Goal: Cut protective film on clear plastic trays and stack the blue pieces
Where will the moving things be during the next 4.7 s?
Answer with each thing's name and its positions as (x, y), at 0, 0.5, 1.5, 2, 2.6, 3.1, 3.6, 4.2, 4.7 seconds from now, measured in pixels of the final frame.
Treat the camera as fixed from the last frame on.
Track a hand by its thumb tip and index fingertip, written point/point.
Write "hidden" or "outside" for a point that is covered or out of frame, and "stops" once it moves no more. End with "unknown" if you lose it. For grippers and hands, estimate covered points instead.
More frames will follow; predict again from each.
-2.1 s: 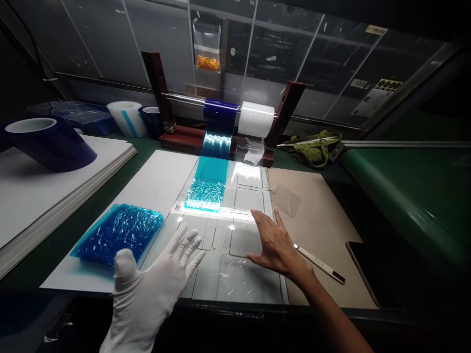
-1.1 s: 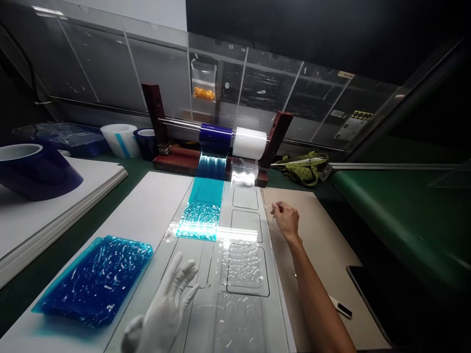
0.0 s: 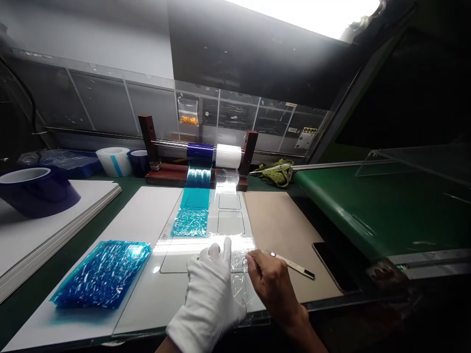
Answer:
utility knife: (293, 266) (293, 266) (293, 266) (293, 266) (290, 254) (258, 317) (263, 324) (272, 327) (299, 259)
clear plastic tray: (234, 277) (237, 281) (253, 289) (241, 294) (226, 299) (231, 327) (239, 330) (253, 320) (229, 277)
clear plastic sprue: (250, 261) (256, 271) outside hidden hidden hidden hidden hidden hidden
left hand: (232, 288)/(223, 241) (246, 302)/(231, 242) (259, 315)/(248, 251) unknown
right hand: (248, 256)/(245, 268) (260, 253)/(253, 271) outside outside (281, 248)/(278, 251) outside/(242, 324) outside/(246, 340) outside/(265, 345) (283, 255)/(282, 241)

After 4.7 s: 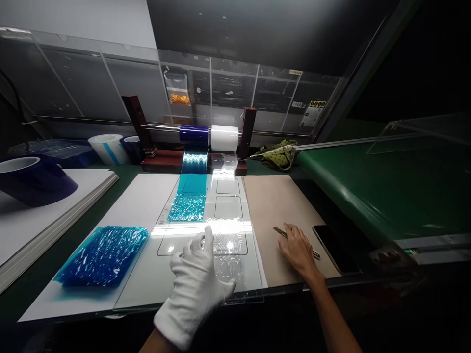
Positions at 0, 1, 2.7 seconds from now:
clear plastic tray: (219, 260) (224, 215) hidden
left hand: (230, 274)/(205, 226) (185, 232)/(164, 218) (185, 207)/(195, 210)
right hand: (280, 238)/(280, 224) (236, 222)/(234, 186) (225, 213)/(226, 176)

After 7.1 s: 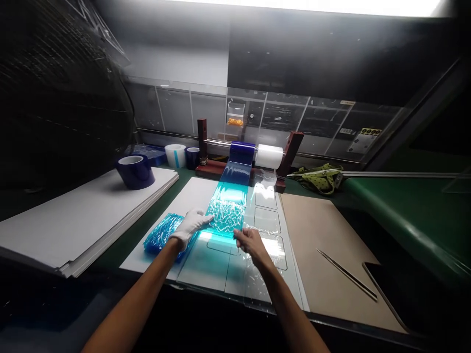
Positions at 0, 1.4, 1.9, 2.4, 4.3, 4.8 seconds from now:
utility knife: (347, 275) (351, 273) (279, 254) (282, 252) (322, 299) (301, 283)
blue protective film strip: (227, 207) hidden (226, 227) stops
right hand: (231, 225)/(235, 239) (333, 253)/(337, 255) (270, 255)/(264, 257) (275, 255)/(274, 262) (318, 305)/(317, 310) unknown

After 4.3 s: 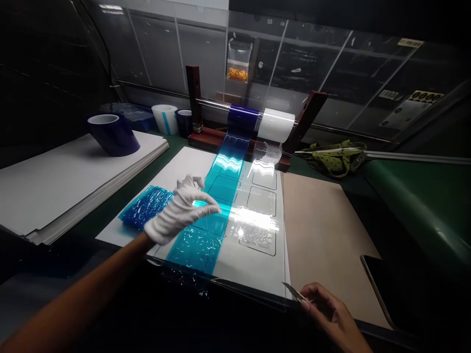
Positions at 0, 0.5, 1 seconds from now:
utility knife: (308, 303) (290, 285) (274, 268)
left hand: (221, 206)/(217, 210) (208, 185)/(204, 186) (187, 199)/(186, 195)

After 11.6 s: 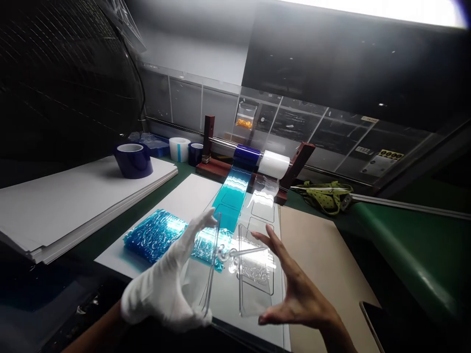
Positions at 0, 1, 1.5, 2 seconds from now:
clear plastic tray: (202, 267) (227, 263) (234, 261) (236, 270)
clear plastic tray: (256, 275) (285, 300) (304, 284) (296, 239)
right hand: (265, 322)/(276, 229) (304, 340)/(307, 262) (313, 313)/(317, 248) (297, 253)/(310, 228)

